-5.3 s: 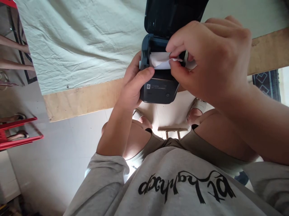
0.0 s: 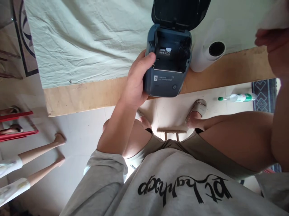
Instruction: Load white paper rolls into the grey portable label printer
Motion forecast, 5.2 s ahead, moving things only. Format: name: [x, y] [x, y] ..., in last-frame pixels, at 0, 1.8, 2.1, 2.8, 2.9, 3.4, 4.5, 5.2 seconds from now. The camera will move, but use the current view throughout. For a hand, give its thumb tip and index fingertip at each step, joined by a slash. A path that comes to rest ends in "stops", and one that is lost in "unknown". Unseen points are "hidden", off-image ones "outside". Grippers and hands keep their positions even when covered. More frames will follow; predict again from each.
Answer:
white paper roll with wide black core: [210, 54] hidden hidden [179, 40] [172, 47] [173, 62] [170, 78] [166, 77]
left hand: [150, 53]/[163, 54] [155, 51]/[167, 53] [154, 51]/[167, 53] [156, 47]/[163, 50] [156, 48]/[163, 52] [168, 71]/[163, 35] [159, 53]/[166, 48] [145, 53]/[157, 56]

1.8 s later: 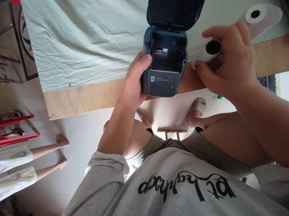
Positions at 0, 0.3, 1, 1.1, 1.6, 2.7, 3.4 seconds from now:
white paper roll with wide black core: hidden hidden [173, 41] [167, 49] [168, 63] [166, 78] [162, 78]
left hand: [150, 53]/[162, 55] [149, 53]/[162, 54] [151, 49]/[158, 52] [151, 51]/[158, 54] [164, 72]/[157, 38] [154, 55]/[161, 50] [140, 55]/[153, 58]

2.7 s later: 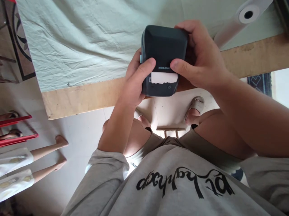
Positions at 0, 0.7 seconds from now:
left hand: [152, 55]/[159, 50] [138, 55]/[150, 58]
right hand: [175, 67]/[177, 31] [176, 77]/[181, 24]

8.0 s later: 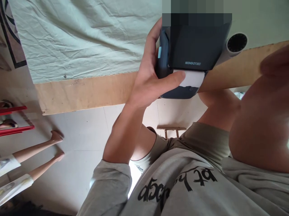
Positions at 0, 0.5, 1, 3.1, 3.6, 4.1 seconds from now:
grey portable label printer: hidden [189, 60] [191, 67] hidden [186, 63] [188, 62]

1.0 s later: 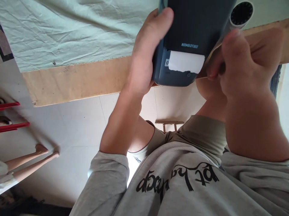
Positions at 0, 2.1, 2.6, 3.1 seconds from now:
grey portable label printer: [190, 39] hidden [185, 34] [187, 32]
white paper roll with wide black core: [239, 18] [239, 18] [239, 18] [235, 23]

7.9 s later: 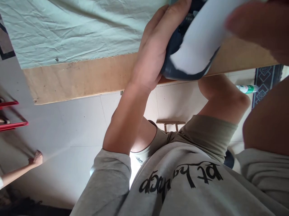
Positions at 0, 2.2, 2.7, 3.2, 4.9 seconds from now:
grey portable label printer: hidden [198, 27] [203, 24] [210, 16] [213, 13]
white paper roll with narrow core: hidden hidden [205, 29] [203, 48] [199, 48]

